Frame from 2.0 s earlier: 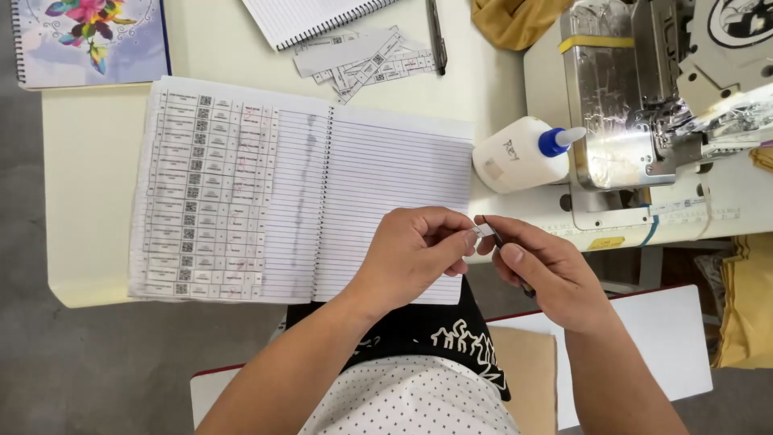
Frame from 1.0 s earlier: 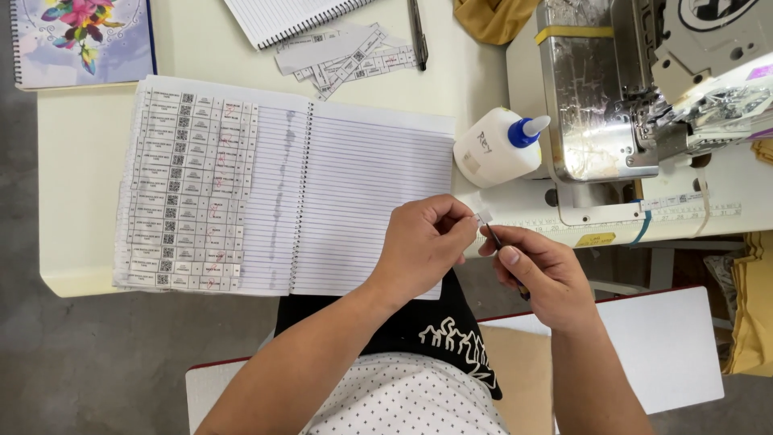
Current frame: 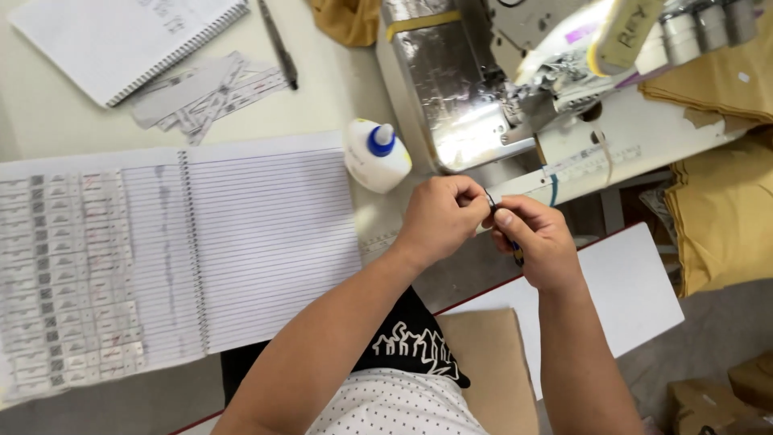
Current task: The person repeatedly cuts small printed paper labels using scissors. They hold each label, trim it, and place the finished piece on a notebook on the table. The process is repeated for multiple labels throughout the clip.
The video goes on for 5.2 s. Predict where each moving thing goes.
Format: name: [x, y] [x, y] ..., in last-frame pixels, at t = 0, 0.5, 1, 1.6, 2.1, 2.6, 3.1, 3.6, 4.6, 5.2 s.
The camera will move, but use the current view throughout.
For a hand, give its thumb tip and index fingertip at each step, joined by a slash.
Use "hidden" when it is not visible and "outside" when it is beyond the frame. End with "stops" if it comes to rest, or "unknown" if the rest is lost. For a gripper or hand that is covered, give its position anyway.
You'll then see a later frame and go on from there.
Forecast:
black thread snips: [504, 227] [516, 214] [529, 214] [419, 259] [257, 79] [246, 39] [297, 196] [556, 261] [540, 205] [555, 203]
bunch of printed paper labels: [487, 203] [503, 194] [509, 191] [310, 311] outside outside [95, 272] [462, 249] [499, 184] [493, 201]
printed paper label: hidden hidden hidden hidden hidden hidden [234, 221] [498, 255] [524, 185] [516, 199]
left hand: [484, 200]/[485, 213] [495, 195]/[504, 202] [500, 192]/[508, 200] [318, 280]/[319, 279] outside outside [135, 264]/[138, 237] [494, 262]/[501, 259] [521, 192]/[523, 197] [516, 201]/[519, 203]
right hand: [503, 212]/[487, 207] [516, 205]/[501, 200] [520, 194]/[510, 196] [398, 272]/[401, 245] [242, 91]/[251, 90] [245, 65]/[248, 66] [246, 216]/[260, 182] [506, 258]/[523, 233] [541, 193]/[525, 197] [527, 202]/[523, 199]

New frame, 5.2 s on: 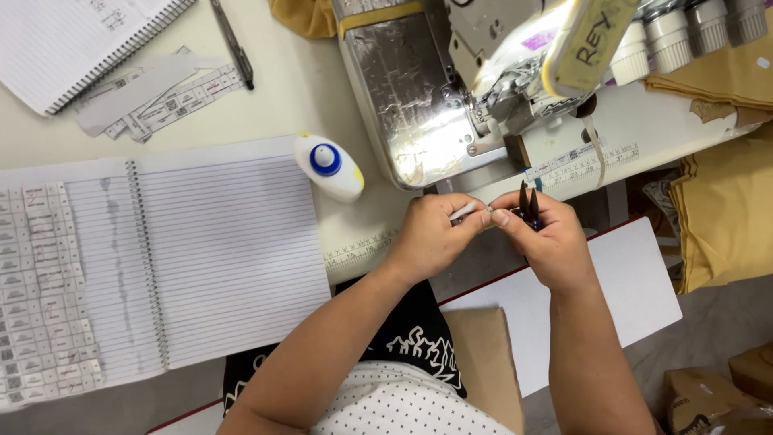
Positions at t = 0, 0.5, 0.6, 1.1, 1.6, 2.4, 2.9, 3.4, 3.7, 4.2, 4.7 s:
black thread snips: [529, 215] [440, 280] [402, 283] [180, 153] [140, 93] [244, 318] [398, 284] [518, 253] [536, 239] [531, 240] [532, 231]
bunch of printed paper labels: [463, 211] [378, 282] [354, 294] [34, 291] outside [97, 283] [261, 310] [422, 234] [445, 221] [461, 201] [474, 196]
printed paper label: [488, 209] [395, 286] hidden hidden hidden hidden hidden hidden hidden hidden hidden
printed paper label: hidden hidden hidden hidden hidden [182, 319] [307, 332] [431, 275] [454, 260] [470, 239] [481, 235]
left hand: [486, 213]/[491, 214] [413, 298]/[408, 311] [387, 306]/[393, 315] [38, 291]/[96, 289] outside [133, 277]/[159, 270] [292, 324]/[296, 332] [458, 252]/[454, 256] [487, 231]/[474, 243] [488, 209]/[493, 212] [501, 201]/[506, 206]
right hand: [499, 213]/[496, 209] [410, 276]/[408, 282] [378, 285]/[380, 287] [142, 148]/[174, 147] [138, 102]/[130, 84] [221, 288]/[188, 303] [357, 278]/[358, 261] [477, 234]/[486, 228] [499, 219]/[503, 218] [536, 221]/[506, 203] [527, 214]/[502, 203]

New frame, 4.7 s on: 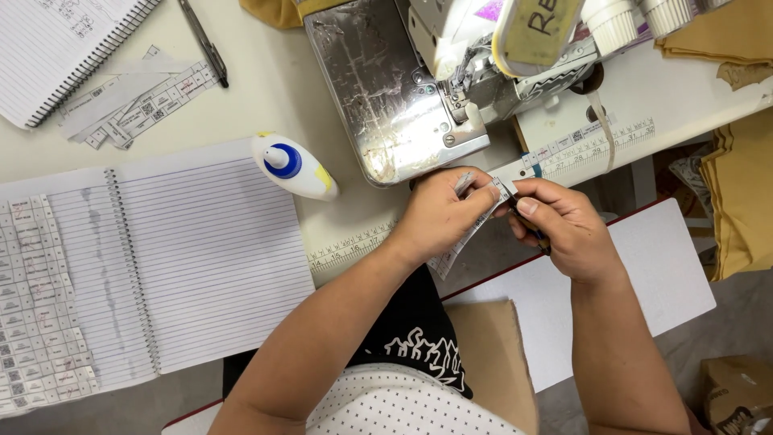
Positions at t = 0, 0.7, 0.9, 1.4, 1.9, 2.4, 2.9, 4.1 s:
black thread snips: [529, 221] [528, 213] [527, 210] [512, 154] [500, 163] [472, 236] [184, 223] [121, 208]
bunch of printed paper labels: [464, 185] [471, 181] [473, 184] [436, 220] [359, 303] [276, 346] outside outside
printed paper label: [472, 227] [476, 226] [477, 228] [447, 247] hidden hidden hidden hidden
left hand: [493, 190]/[499, 195] [498, 189]/[506, 192] [503, 190]/[507, 196] [466, 217]/[471, 219] [382, 282]/[374, 300] [298, 342]/[289, 340] outside outside/[9, 235]
right hand: [523, 203]/[496, 192] [526, 196]/[508, 189] [525, 196]/[507, 186] [499, 154]/[497, 137] [489, 174]/[497, 153] [433, 249]/[461, 232] [155, 227]/[170, 222] [92, 203]/[83, 201]

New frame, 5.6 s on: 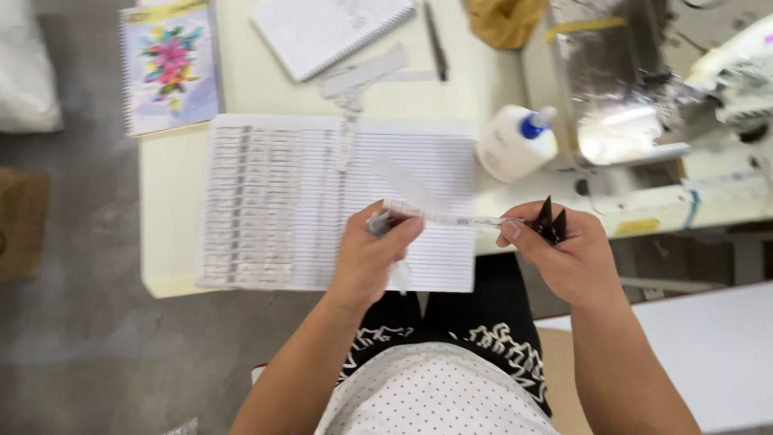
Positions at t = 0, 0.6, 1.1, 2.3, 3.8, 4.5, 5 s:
black thread snips: [547, 226] [717, 234] [675, 228] [721, 205] [521, 273] [524, 281] [424, 156]
bunch of printed paper labels: [384, 227] [608, 226] [631, 191] [622, 195] [422, 228] [448, 241] [254, 225]
printed paper label: [457, 220] [650, 237] [663, 200] [660, 194] hidden hidden hidden
left hand: [421, 225]/[413, 225] [642, 238]/[647, 239] [658, 200]/[665, 205] [652, 198]/[658, 199] [461, 222]/[460, 218] [491, 237]/[478, 244] [276, 221]/[272, 215]
right hand: [506, 227]/[506, 229] [670, 233]/[660, 231] [681, 217]/[655, 200] [676, 196]/[674, 184] [501, 257]/[494, 268] [512, 273]/[497, 278] [396, 165]/[404, 144]

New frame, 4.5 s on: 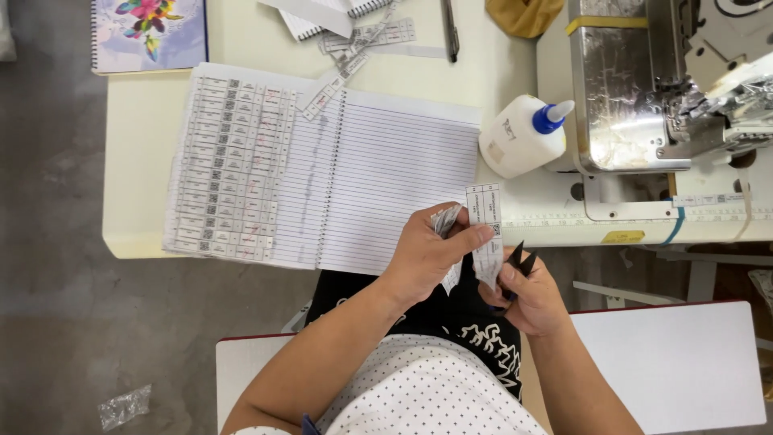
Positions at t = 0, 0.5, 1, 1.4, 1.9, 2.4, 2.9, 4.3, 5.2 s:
black thread snips: [513, 275] [429, 136] outside outside outside [313, 19] [282, 47] [249, 31] [282, 16]
bunch of printed paper labels: [446, 227] [241, 186] [100, 96] [164, 45] [221, 13] [206, 23] [168, 44] [138, 77] [116, 92]
printed paper label: hidden hidden hidden hidden [289, 2] [260, 34] [222, 21] [189, 37] [213, 55]
left hand: [491, 227]/[476, 233] [267, 185]/[262, 178] [125, 108]/[137, 115] [188, 29]/[200, 31] [254, 11]/[261, 34] [242, 18]/[243, 33] [203, 21]/[208, 24] [163, 42]/[182, 52] [123, 73]/[170, 69]
right hand: [502, 266]/[486, 270] [399, 141]/[409, 120] outside outside outside outside [253, 4]/[254, 9] [217, 20]/[222, 30] [253, 17]/[263, 24]

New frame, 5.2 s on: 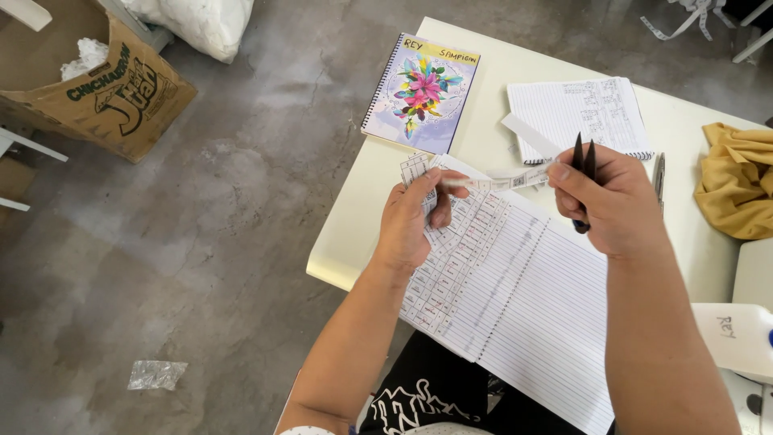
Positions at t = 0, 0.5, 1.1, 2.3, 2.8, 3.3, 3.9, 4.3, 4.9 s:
black thread snips: [582, 179] [529, 198] [523, 182] [523, 291] [624, 251] [585, 250] [606, 186] [494, 265] [492, 283]
bunch of printed paper labels: [419, 179] [477, 213] [427, 166] [507, 242] [531, 255] [518, 253] [464, 224] [412, 196] [430, 276]
left hand: [437, 171]/[465, 178] [501, 227]/[505, 236] [448, 158]/[460, 179] [538, 226]/[543, 243] [564, 247]/[566, 257] [538, 226]/[551, 258] [485, 215]/[479, 234] [426, 180]/[427, 198] [439, 243]/[446, 254]
right hand: [553, 169]/[560, 176] [502, 206]/[506, 212] [523, 187]/[512, 176] [542, 276]/[513, 254] [589, 243]/[585, 236] [547, 249]/[547, 248] [578, 183]/[582, 181] [476, 270]/[476, 254] [477, 271]/[472, 268]

